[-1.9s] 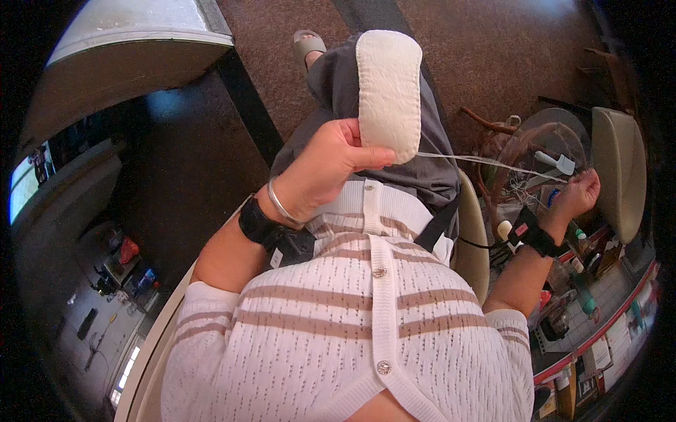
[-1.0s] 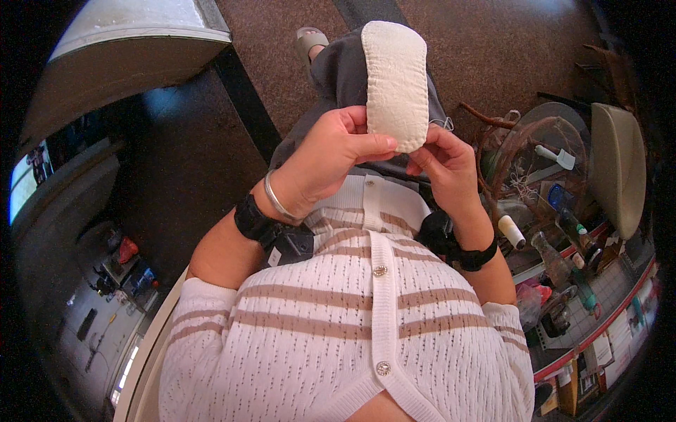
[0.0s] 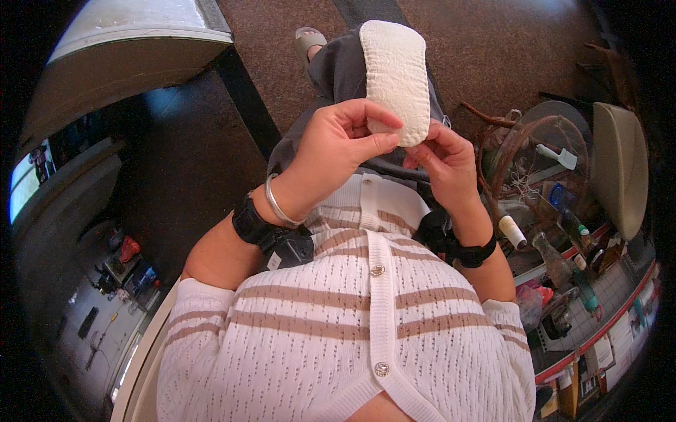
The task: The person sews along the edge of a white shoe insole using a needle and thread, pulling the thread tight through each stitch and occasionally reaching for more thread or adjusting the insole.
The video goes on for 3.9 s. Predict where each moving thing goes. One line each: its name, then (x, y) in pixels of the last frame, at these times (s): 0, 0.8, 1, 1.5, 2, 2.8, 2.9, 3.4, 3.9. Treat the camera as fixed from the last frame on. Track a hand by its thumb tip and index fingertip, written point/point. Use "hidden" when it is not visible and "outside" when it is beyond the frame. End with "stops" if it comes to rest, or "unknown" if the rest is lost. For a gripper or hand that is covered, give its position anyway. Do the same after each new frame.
white fabric insole: (397, 83) (407, 89) (409, 90) (411, 91) (415, 94) stops
left hand: (394, 145)/(394, 122) (402, 149)/(409, 126) (406, 149)/(413, 126) (408, 154)/(410, 128) (412, 154)/(416, 125) (410, 158)/(415, 130) (409, 159)/(416, 130) (406, 157)/(417, 126) (403, 158)/(415, 129)

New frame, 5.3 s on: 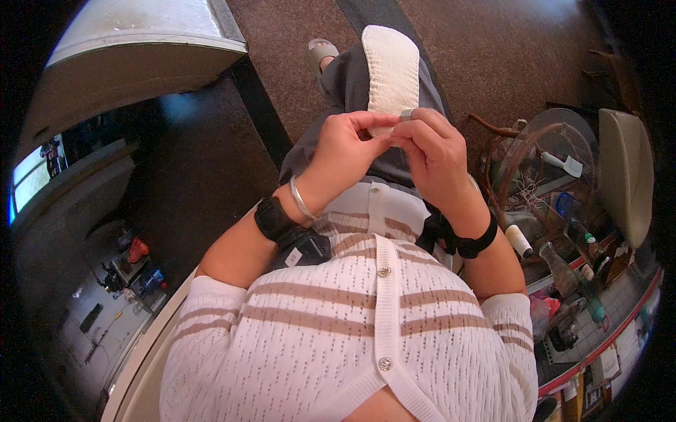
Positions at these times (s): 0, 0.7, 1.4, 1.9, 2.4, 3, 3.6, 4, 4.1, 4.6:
needle with white thread: hidden (530, 181) (514, 163) (453, 139) (406, 148) (406, 144) (404, 140) (432, 135) (435, 136) (409, 142)
left hand: (396, 137)/(398, 120) (396, 139)/(401, 126) (383, 143)/(388, 129) (388, 143)/(392, 139) (390, 142)/(394, 137) (390, 141)/(394, 138) (391, 142)/(396, 137) (394, 143)/(399, 141) (394, 145)/(399, 144) (399, 148)/(399, 144)
right hand: (404, 135)/(406, 134) (639, 214)/(638, 199) (637, 203)/(634, 203) (479, 150)/(484, 141) (410, 152)/(413, 147) (413, 146)/(418, 141) (417, 143)/(416, 138) (429, 147)/(434, 144) (430, 150)/(433, 151) (414, 138)/(410, 143)

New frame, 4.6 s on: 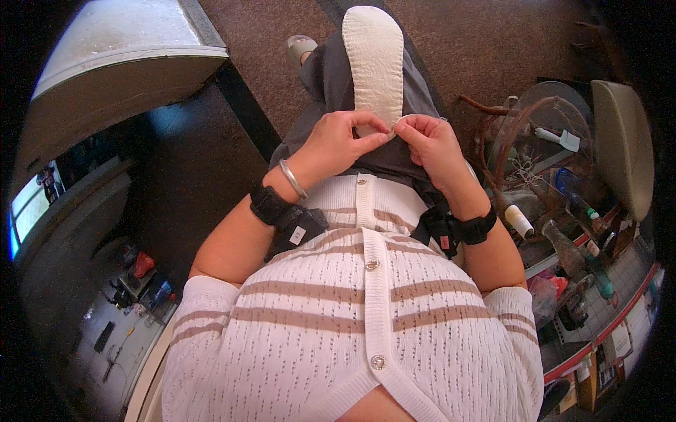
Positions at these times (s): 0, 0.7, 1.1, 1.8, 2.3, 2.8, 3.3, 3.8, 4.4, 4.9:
needle with white thread: (394, 131) (391, 129) (395, 124) (454, 126) (493, 142) (448, 135) (387, 131) (387, 132) (388, 132) (407, 120)
left hand: (383, 138)/(383, 134) (381, 131)/(379, 132) (380, 132)/(379, 132) (365, 131)/(362, 134) (357, 134)/(354, 137) (366, 134)/(351, 106) (374, 131)/(373, 115) (375, 131)/(373, 117) (373, 132)/(372, 122) (358, 111)/(364, 112)
right hand: (398, 126)/(395, 132) (396, 126)/(394, 130) (399, 125)/(397, 131) (547, 120)/(540, 111) (622, 173)/(621, 168) (527, 118)/(524, 106) (406, 143)/(400, 134) (409, 146)/(399, 134) (408, 144)/(400, 136) (413, 129)/(427, 131)

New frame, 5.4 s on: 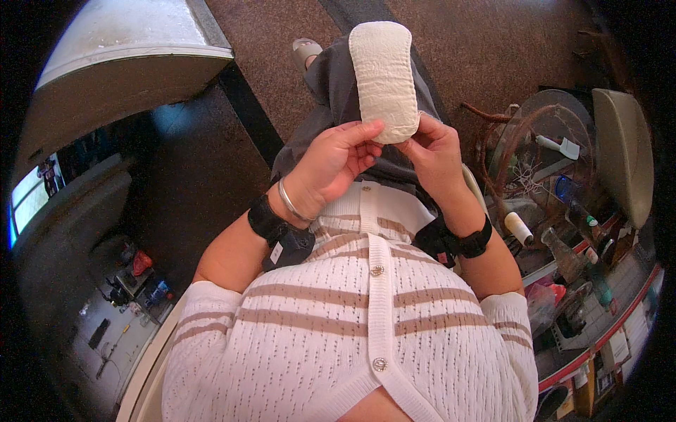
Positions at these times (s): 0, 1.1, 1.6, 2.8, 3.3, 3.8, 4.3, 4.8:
needle with white thread: hidden (438, 122) (483, 146) (407, 147) (405, 145) (416, 137) (426, 129) (437, 121)
left hand: (373, 122)/(381, 130) (378, 125)/(384, 120) (373, 127)/(376, 119) (379, 127)/(384, 122) (381, 127)/(384, 121) (385, 128)/(387, 115) (393, 133)/(396, 121) (389, 130)/(393, 119)
right hand: (392, 137)/(390, 124) (465, 131)/(464, 132) (582, 148)/(578, 142) (408, 135)/(403, 132) (404, 141)/(400, 132) stops

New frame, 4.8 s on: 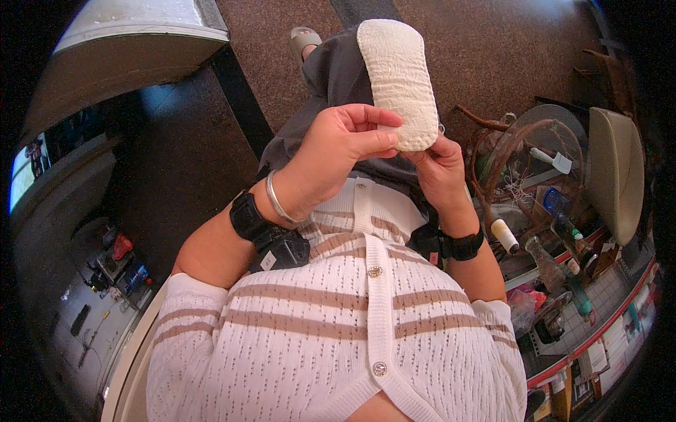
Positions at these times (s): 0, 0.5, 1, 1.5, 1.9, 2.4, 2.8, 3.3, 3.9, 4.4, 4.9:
white fabric insole: (399, 85) (399, 86) (400, 85) (401, 87) (399, 86) (400, 86) (400, 87) (397, 80) (378, 73) (390, 73) (391, 76)
needle with white thread: (440, 129) hidden hidden hidden (440, 127) (439, 127) (420, 131) (394, 138) (457, 170) (514, 188) (403, 132)
left hand: (395, 135)/(398, 123) (396, 137)/(400, 123) (398, 135)/(401, 127) (396, 137)/(401, 129) (396, 140)/(399, 125) (398, 142)/(400, 126) (396, 139)/(399, 126) (394, 144)/(396, 126) (380, 121)/(381, 111) (390, 125)/(390, 112) (385, 129)/(377, 107)
right hand: (405, 149)/(400, 132) (406, 147)/(402, 130) (403, 147)/(400, 129) (402, 149)/(401, 131) (403, 151)/(400, 136) (404, 148)/(401, 130) (403, 143)/(402, 130) (414, 146)/(415, 137) (572, 225)/(568, 215) (625, 275)/(627, 271) (418, 143)/(416, 136)

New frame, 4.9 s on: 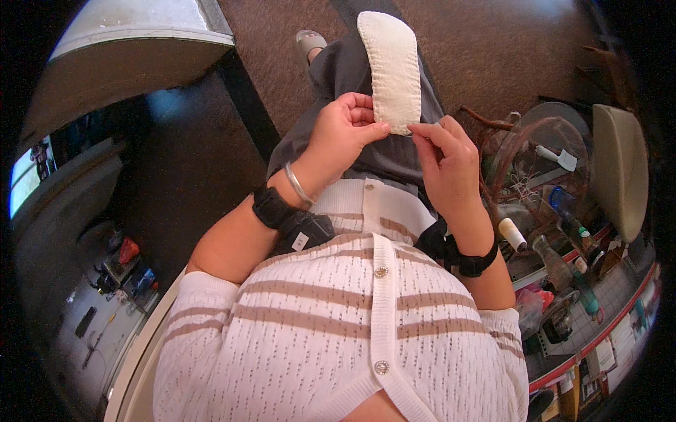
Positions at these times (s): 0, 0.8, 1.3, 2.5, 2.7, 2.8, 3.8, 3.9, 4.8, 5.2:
white fabric insole: (394, 74) (388, 73) (402, 78) (402, 85) (399, 84) (398, 84) (393, 79) (395, 79) (398, 81) (402, 82)
needle with white thread: (408, 129) (396, 130) (394, 130) (431, 139) (440, 125) (445, 126) (480, 148) (457, 144) (406, 145) (408, 147)
left hand: (390, 126)/(382, 105) (384, 125)/(377, 109) (390, 127)/(385, 111) (385, 128)/(386, 119) (382, 127)/(382, 121) (382, 127)/(380, 120) (384, 121)/(376, 102) (386, 122)/(381, 104) (394, 134)/(392, 114) (401, 139)/(399, 120)
right hand: (423, 139)/(420, 132) (414, 139)/(407, 130) (402, 129)/(410, 129) (445, 127)/(444, 126) (485, 121)/(480, 116) (505, 123)/(499, 117) (551, 156)/(550, 148) (495, 148)/(494, 142) (412, 145)/(406, 134) (410, 144)/(405, 129)

